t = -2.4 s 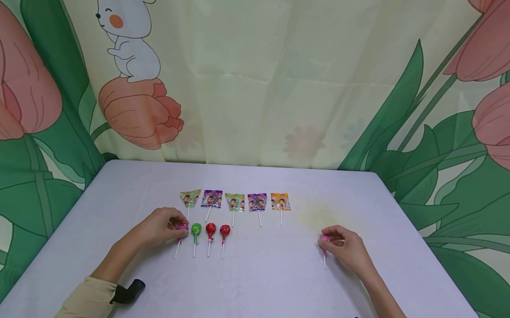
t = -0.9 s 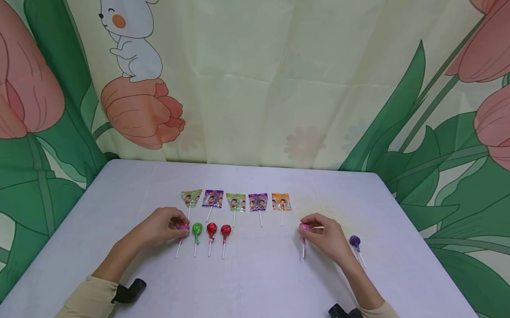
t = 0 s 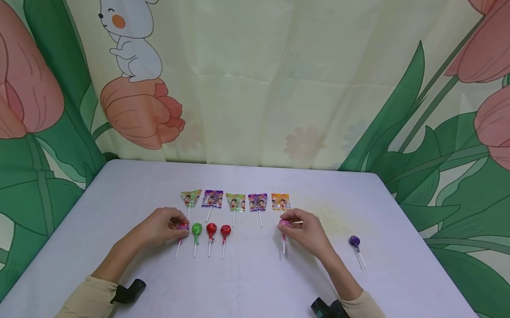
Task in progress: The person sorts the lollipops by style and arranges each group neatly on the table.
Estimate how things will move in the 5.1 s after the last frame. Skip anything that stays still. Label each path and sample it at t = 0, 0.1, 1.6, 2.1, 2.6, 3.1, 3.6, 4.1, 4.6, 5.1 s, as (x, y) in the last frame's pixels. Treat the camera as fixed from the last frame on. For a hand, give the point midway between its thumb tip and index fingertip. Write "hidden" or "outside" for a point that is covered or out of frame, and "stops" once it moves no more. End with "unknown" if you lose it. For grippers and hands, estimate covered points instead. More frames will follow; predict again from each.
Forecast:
pink round lollipop: (284, 231) (281, 230) (242, 235) stops
right hand: (282, 224) (279, 224) (239, 229) (238, 231) (241, 232) (242, 231) (258, 233) (275, 235) (288, 235) (304, 234)

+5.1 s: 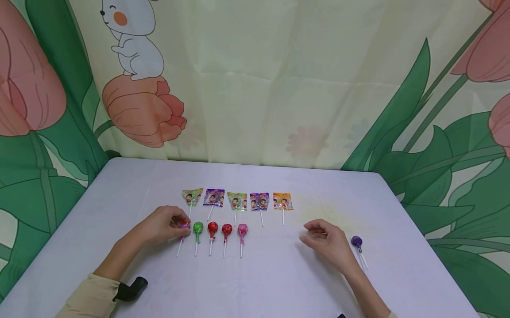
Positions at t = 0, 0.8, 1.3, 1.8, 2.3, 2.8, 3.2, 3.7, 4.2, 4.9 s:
purple round lollipop: (359, 246) (359, 246) (359, 246) (359, 246) (359, 246) (358, 245) (353, 240) (340, 233) (328, 231) (307, 229)
right hand: (306, 233) (335, 230) (356, 231) (361, 238) (358, 240) (356, 239) (351, 234) (338, 228) (327, 225) (305, 223)

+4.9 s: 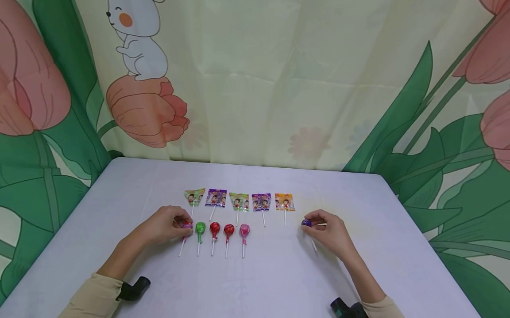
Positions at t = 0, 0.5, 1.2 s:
purple round lollipop: (309, 230) (291, 229) (269, 233)
right hand: (307, 224) (289, 225) (267, 229)

